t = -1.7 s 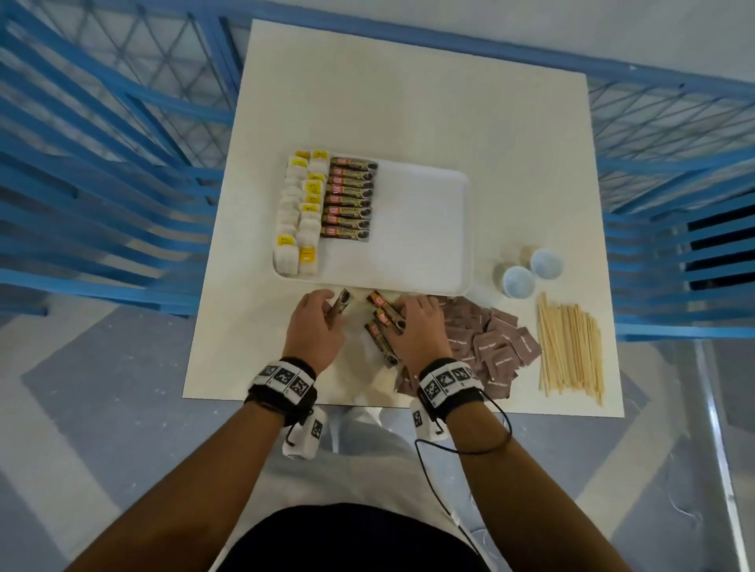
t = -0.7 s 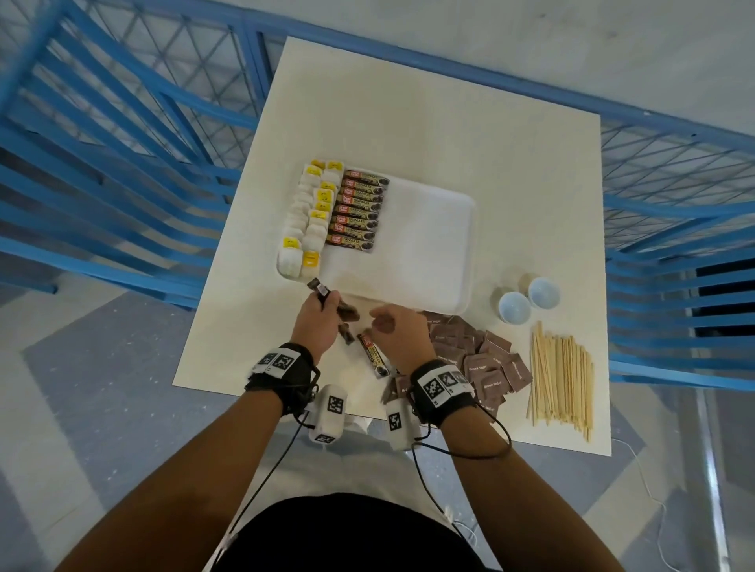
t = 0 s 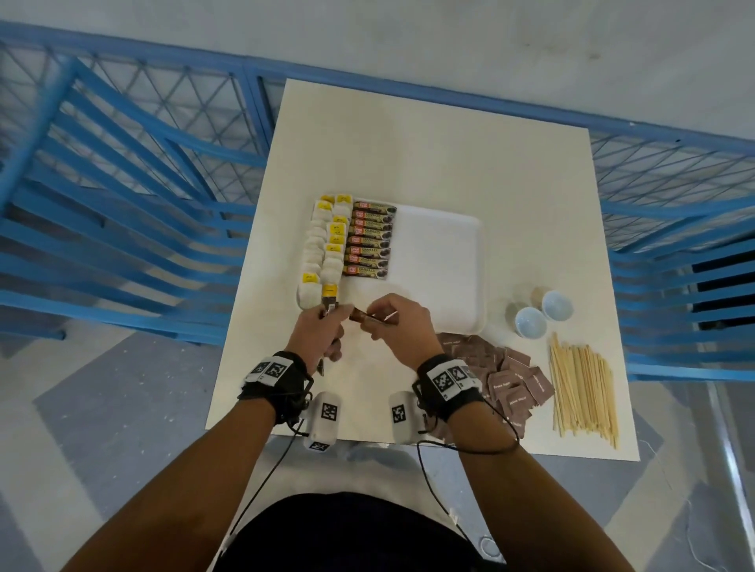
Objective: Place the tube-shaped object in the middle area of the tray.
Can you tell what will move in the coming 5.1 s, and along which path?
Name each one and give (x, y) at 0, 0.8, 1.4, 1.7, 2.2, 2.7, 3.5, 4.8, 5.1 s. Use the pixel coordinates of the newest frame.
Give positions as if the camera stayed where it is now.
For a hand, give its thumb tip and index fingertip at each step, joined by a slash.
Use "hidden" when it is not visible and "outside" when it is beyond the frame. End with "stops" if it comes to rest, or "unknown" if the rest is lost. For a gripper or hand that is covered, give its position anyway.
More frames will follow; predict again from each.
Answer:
dark tube-shaped sachet: (368, 318) (351, 277) (366, 276) (361, 281) (357, 272) (355, 270) hidden hidden hidden
dark tube-shaped sachet: (329, 309) (308, 270) (311, 277) (303, 285) (299, 288) (297, 289) (307, 284) (302, 279) (302, 278)
left hand: (348, 309)/(346, 319) (332, 264)/(332, 284) (338, 266)/(329, 290) (321, 284)/(314, 295) (319, 290)/(311, 298) (313, 295)/(309, 300) (328, 279)/(332, 288) (326, 274)/(326, 282) (323, 273)/(324, 284)
right hand: (364, 325)/(372, 316) (374, 283)/(362, 274) (368, 289)/(372, 278) (366, 292)/(371, 285) (362, 283)/(368, 276) (361, 284)/(366, 277) (345, 272)/(343, 272) (348, 281)/(340, 276) (345, 278)/(340, 273)

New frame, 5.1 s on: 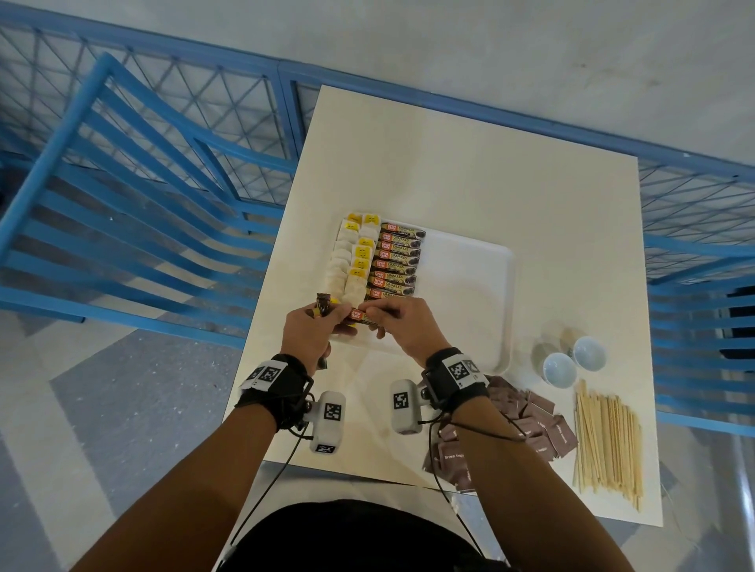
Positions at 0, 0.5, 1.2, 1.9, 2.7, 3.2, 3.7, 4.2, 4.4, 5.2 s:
dark tube-shaped sachet: hidden hidden hidden hidden (339, 339) (374, 324) (366, 320) (381, 324) (383, 335) (379, 327)
dark tube-shaped sachet: (323, 307) (321, 306) (320, 314) (318, 315) (327, 312) (330, 314) (327, 311) (319, 317) (310, 321) (317, 323)
left hand: (346, 303)/(345, 313) (344, 301)/(343, 313) (338, 314)/(340, 330) (338, 322)/(336, 327) (346, 312)/(356, 308) (352, 315)/(352, 318) (346, 309)/(352, 318) (340, 311)/(345, 324) (329, 314)/(334, 330) (330, 320)/(336, 336)
right hand: (369, 312)/(363, 306) (369, 322)/(369, 310) (386, 325)/(387, 319) (386, 324)/(389, 318) (337, 339)/(347, 328) (367, 332)/(371, 318) (383, 321)/(370, 312) (384, 332)/(389, 321) (388, 340)/(390, 332) (383, 336)/(386, 327)

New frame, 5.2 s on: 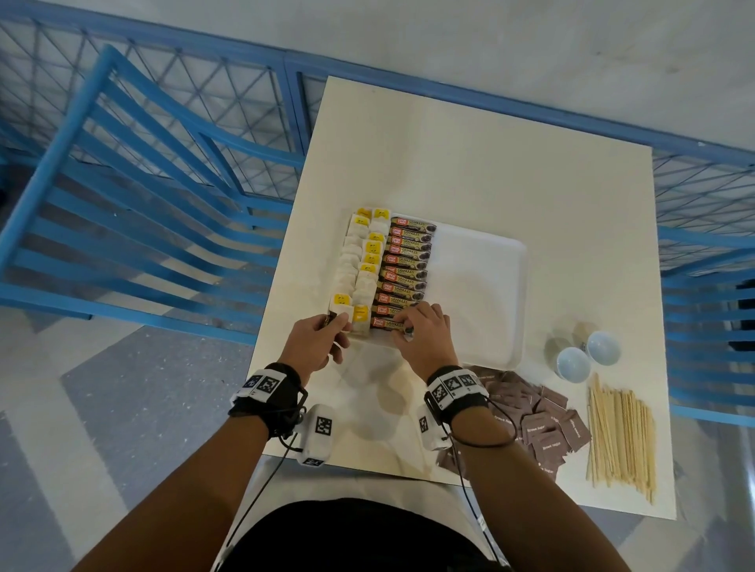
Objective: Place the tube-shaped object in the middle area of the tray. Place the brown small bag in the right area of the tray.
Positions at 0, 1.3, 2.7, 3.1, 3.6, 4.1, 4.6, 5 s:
dark tube-shaped sachet: (329, 320) (370, 319) (386, 318) (393, 335) (389, 337) (388, 338) (395, 340) (395, 340)
stack of small brown bags: hidden hidden hidden hidden hidden hidden (448, 387) (490, 407)
left hand: (343, 316)/(349, 332) (355, 317)/(362, 312) (360, 322)/(367, 314) (342, 328)/(351, 327) (342, 339)/(350, 338) (349, 338)/(355, 338) (433, 382)/(434, 379) (497, 435)/(485, 395)
right hand: (395, 332)/(398, 322) (374, 331)/(385, 316) (382, 327)/(384, 306) (402, 342)/(401, 330) (405, 343)/(407, 332) (405, 340)/(407, 334) (467, 384)/(464, 381) (523, 412)/(533, 386)

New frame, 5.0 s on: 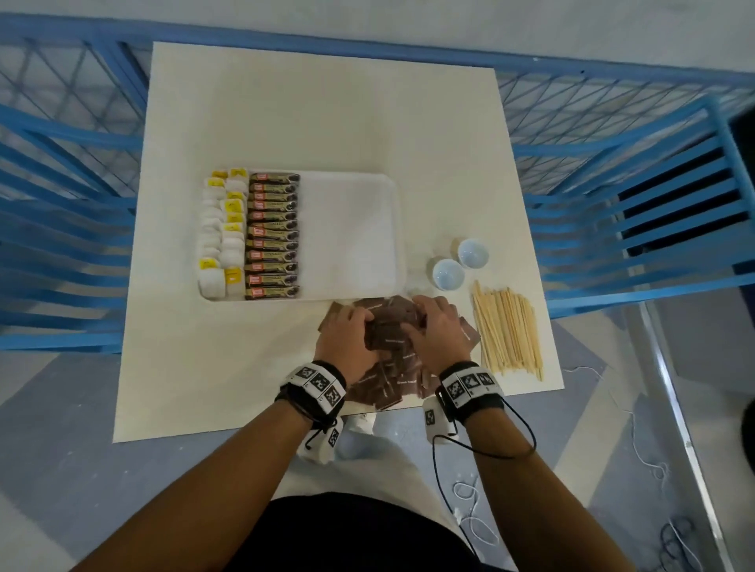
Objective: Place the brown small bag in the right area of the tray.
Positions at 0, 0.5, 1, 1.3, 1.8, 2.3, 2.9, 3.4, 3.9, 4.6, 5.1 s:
stack of small brown bags: (377, 330) (375, 325) (379, 314) (358, 287) (302, 262) (280, 262) (290, 252) (301, 247) (279, 244) (261, 248) (261, 244)
small brown bag: hidden hidden (392, 293) (392, 261) (312, 247) (277, 235) (304, 224) (316, 219) (316, 189) (314, 180) (312, 178)
left hand: (387, 354)/(372, 321) (372, 336)/(374, 329) (374, 305)/(373, 303) (339, 280)/(349, 276) (291, 229)/(316, 234) (283, 236)/(295, 228) (294, 221)/(293, 218) (300, 208)/(299, 212) (280, 214)/(284, 224) (265, 223)/(267, 232) (264, 232)/(268, 225)
right hand: (407, 327)/(414, 302) (401, 324)/(403, 313) (404, 297)/(410, 290) (404, 261)/(412, 255) (322, 245)/(330, 241) (291, 241)/(304, 237) (321, 208)/(318, 216) (331, 205)/(323, 210) (328, 190)/(331, 191) (320, 181)/(326, 178) (320, 173)/(329, 175)

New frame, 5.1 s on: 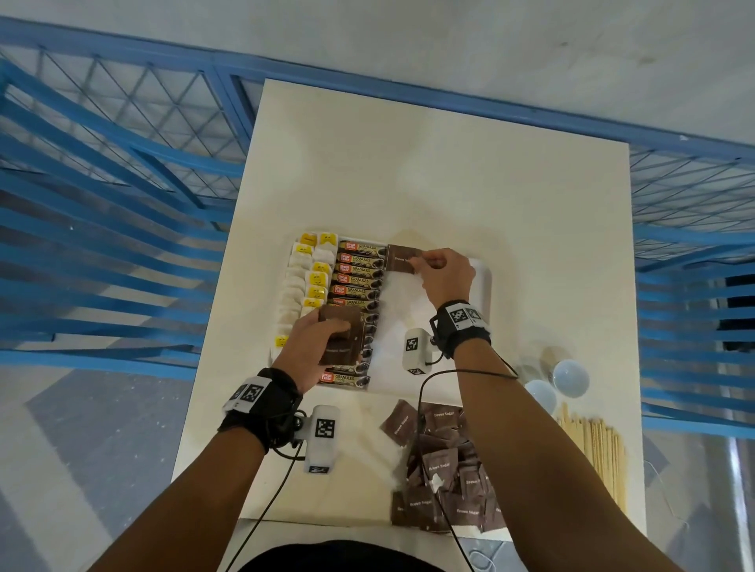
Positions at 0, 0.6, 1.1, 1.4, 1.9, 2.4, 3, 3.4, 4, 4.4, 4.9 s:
stack of small brown bags: (341, 335) (351, 336) (347, 341) (338, 341) (337, 344) (337, 342) (340, 339) (343, 349) (336, 345) (329, 345) (330, 343)
small brown bag: hidden (357, 312) (366, 308) (398, 276) (402, 264) stops
small brown bag: hidden hidden hidden hidden hidden hidden (347, 319) (365, 327) (397, 282) (401, 273) (400, 270)
left hand: (347, 325)/(351, 313) (359, 310)/(356, 307) (353, 307)/(348, 305) (344, 318)/(344, 315) (338, 333)/(339, 327) (339, 330)/(339, 325) (352, 317)/(343, 313) (351, 318)/(351, 314) (343, 325)/(343, 321) (332, 338)/(337, 325) (332, 337)/(337, 322)
right hand: (414, 256)/(422, 257) (372, 307)/(376, 307) (369, 318)/(377, 315) (402, 284)/(408, 282) (404, 268)/(412, 269) (402, 266)/(416, 264) (363, 308)/(366, 310) (373, 314)/(375, 313) (401, 288)/(408, 291) (404, 275)/(412, 279) (400, 271)/(413, 275)

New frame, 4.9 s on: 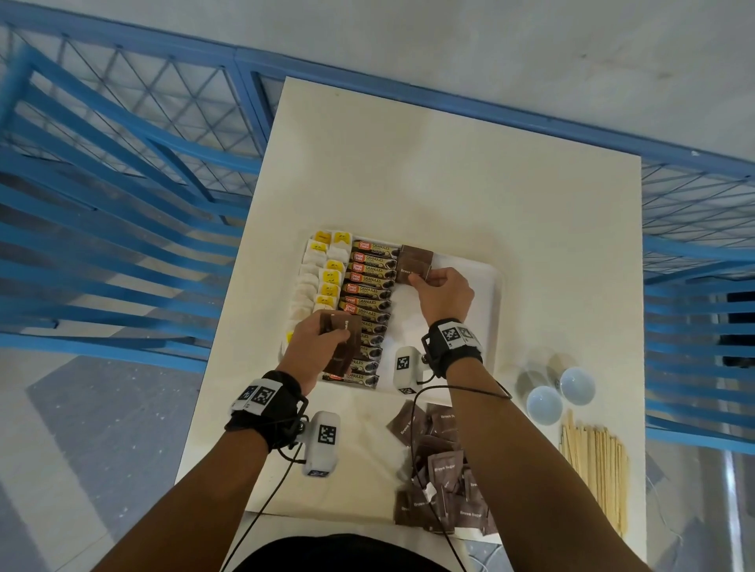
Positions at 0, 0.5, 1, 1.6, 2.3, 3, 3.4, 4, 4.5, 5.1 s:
stack of small brown bags: (341, 341) (347, 339) (354, 348) (352, 355) (350, 352) (337, 347) (338, 343) (353, 348) (350, 356) (351, 363)
small brown bag: hidden hidden (364, 326) (376, 325) (373, 328) (411, 282) stops
small brown bag: hidden hidden hidden hidden hidden hidden hidden (358, 325) (370, 331) (376, 333)
left hand: (343, 334)/(349, 321) (352, 330)/(352, 321) (370, 333)/(360, 328) (366, 323)/(362, 320) (359, 315)/(358, 314) (343, 336)/(347, 328) (345, 333)/(351, 326) (355, 337)/(359, 319) (357, 317)/(361, 324) (373, 340)/(366, 332)
right hand: (412, 273)/(425, 277) (422, 278)/(427, 278) (375, 315)/(376, 308) (379, 326)/(382, 322) (385, 318)/(387, 316) (416, 285)/(422, 288) (416, 282)/(431, 275) (375, 310)/(378, 311) (375, 333)/(381, 331) (389, 332)/(392, 329)

